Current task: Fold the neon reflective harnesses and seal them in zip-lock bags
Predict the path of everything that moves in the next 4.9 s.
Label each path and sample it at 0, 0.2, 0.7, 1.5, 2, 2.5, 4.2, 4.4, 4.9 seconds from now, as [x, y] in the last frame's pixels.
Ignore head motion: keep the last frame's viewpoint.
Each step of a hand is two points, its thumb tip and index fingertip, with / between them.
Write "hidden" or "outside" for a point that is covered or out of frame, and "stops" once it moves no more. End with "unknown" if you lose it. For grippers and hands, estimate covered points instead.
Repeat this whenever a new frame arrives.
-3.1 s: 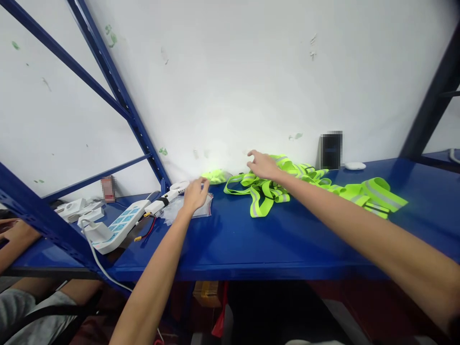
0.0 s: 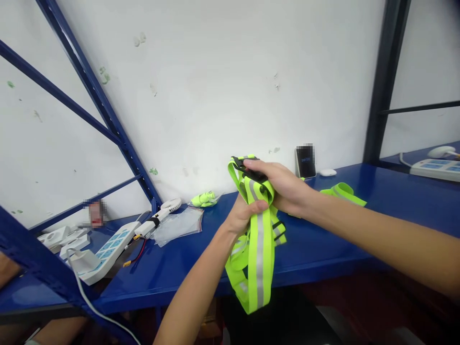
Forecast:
neon reflective harness with black buckle: [254, 228] [258, 229] [256, 244] [239, 224] [284, 246] [264, 235] [244, 213] [244, 213] [256, 211]
left hand: [271, 201]/[265, 174] [281, 218]/[279, 203] [259, 286]/[275, 271] [219, 216]/[226, 214] [257, 229]/[258, 227] [260, 233]/[268, 232] unknown
right hand: [244, 163]/[244, 173] [246, 170]/[249, 174] [255, 172]/[257, 162] [284, 247]/[286, 263] unknown

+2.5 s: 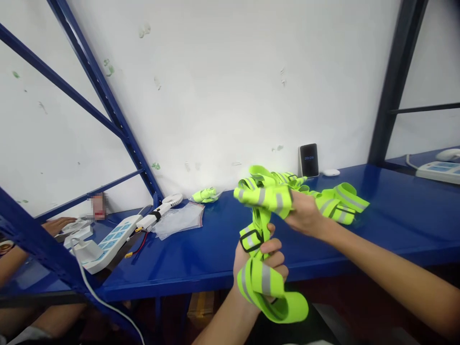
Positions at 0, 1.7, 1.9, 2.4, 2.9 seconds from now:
neon reflective harness with black buckle: [264, 230] [245, 208] [245, 208] [257, 207] [251, 216]

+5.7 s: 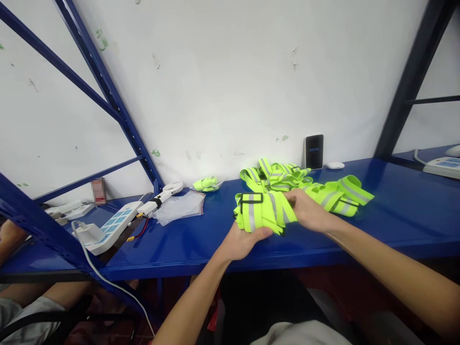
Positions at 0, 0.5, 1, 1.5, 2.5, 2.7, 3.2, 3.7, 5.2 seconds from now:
neon reflective harness with black buckle: [262, 212] [255, 197] [260, 185] [258, 188] [251, 200] [253, 188] [251, 187] [248, 194] [262, 186]
clear zip-lock bag: hidden hidden hidden hidden hidden [187, 207] [191, 200] [222, 203] [226, 214]
left hand: [274, 231]/[275, 217] [264, 215]/[262, 209] [262, 197]/[249, 182] [255, 195]/[259, 188] [223, 194]/[231, 196] [209, 195]/[202, 185] [211, 194]/[199, 175] [252, 199]/[246, 180] [247, 208]/[250, 209]
right hand: [270, 218]/[273, 218] [261, 216]/[253, 183] [266, 186]/[267, 176] [263, 190]/[263, 182] [252, 202]/[248, 195] [251, 185]/[251, 179] [251, 178]/[252, 176] [246, 193]/[244, 182] [264, 177]/[261, 175]

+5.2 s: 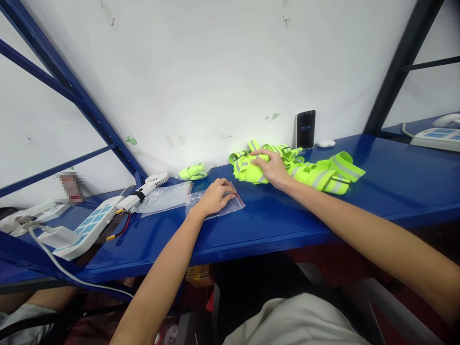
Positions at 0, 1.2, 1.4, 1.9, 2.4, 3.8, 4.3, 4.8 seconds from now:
neon reflective harness with black buckle: [250, 170] [246, 181] [248, 178] [248, 178] [245, 185] [233, 189] [218, 196] [224, 217]
clear zip-lock bag: [214, 203] [209, 197] [213, 197] [212, 190] [211, 192] [217, 191] [217, 195] [227, 216]
left hand: [236, 195]/[239, 195] [226, 183]/[229, 182] [230, 185]/[234, 183] [242, 196]/[236, 168] [245, 201]/[236, 170] [246, 204]/[240, 177] [250, 196]/[243, 166] [238, 184]/[231, 191]
right hand: [252, 160]/[249, 158] [245, 171]/[242, 169] [248, 168]/[247, 168] [248, 167]/[245, 166] [243, 176]/[239, 170] [236, 186]/[240, 183] [232, 190]/[230, 188] [232, 190]/[239, 191]

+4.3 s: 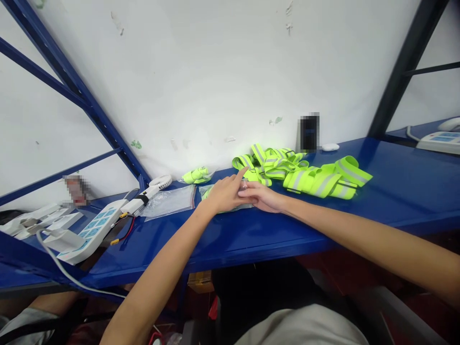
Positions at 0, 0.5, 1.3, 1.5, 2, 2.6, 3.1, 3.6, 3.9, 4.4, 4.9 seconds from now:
neon reflective harness with black buckle: [224, 199] [230, 221] [229, 219] [230, 219] [233, 224] [234, 225] [234, 224] [231, 223] stops
clear zip-lock bag: [223, 198] [233, 220] [232, 217] [232, 217] [235, 223] [236, 223] [236, 222] [234, 221] stops
left hand: [256, 200]/[249, 170] [243, 187]/[236, 195] [238, 188]/[235, 196] [240, 189]/[238, 194] [242, 192]/[241, 194] [245, 192]/[244, 196] [242, 191]/[242, 195] stops
right hand: [238, 194]/[236, 192] [238, 194]/[245, 195] [241, 195]/[243, 197] [243, 195]/[242, 196] [244, 194]/[243, 198] [243, 193]/[244, 198] [245, 196]/[247, 200] [243, 195]/[246, 199] [244, 196]/[248, 201] [244, 194]/[246, 199] [243, 196]/[245, 198]

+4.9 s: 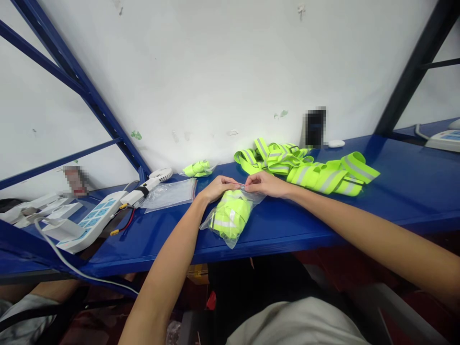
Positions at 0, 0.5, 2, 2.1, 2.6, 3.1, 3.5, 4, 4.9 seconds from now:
neon reflective harness with black buckle: [231, 215] [233, 224] [242, 220] [242, 220] [245, 219] [246, 217] [245, 211] [245, 213] [197, 135]
clear zip-lock bag: [232, 213] [233, 224] [243, 219] [243, 219] [245, 218] [247, 216] [246, 210] [246, 212] [200, 135]
left hand: [242, 188]/[242, 188] [243, 193]/[242, 196] [247, 189]/[244, 194] [247, 189]/[244, 194] [247, 189]/[242, 192] [245, 188]/[241, 191] [242, 182]/[236, 189] [245, 185]/[243, 187] [229, 172]/[232, 173]
right hand: [245, 190]/[246, 192] [243, 194]/[245, 197] [245, 189]/[246, 192] [245, 188]/[246, 191] [246, 186]/[249, 191] [247, 184]/[254, 190] [247, 176]/[255, 182] [243, 185]/[247, 191] [227, 131]/[224, 138]

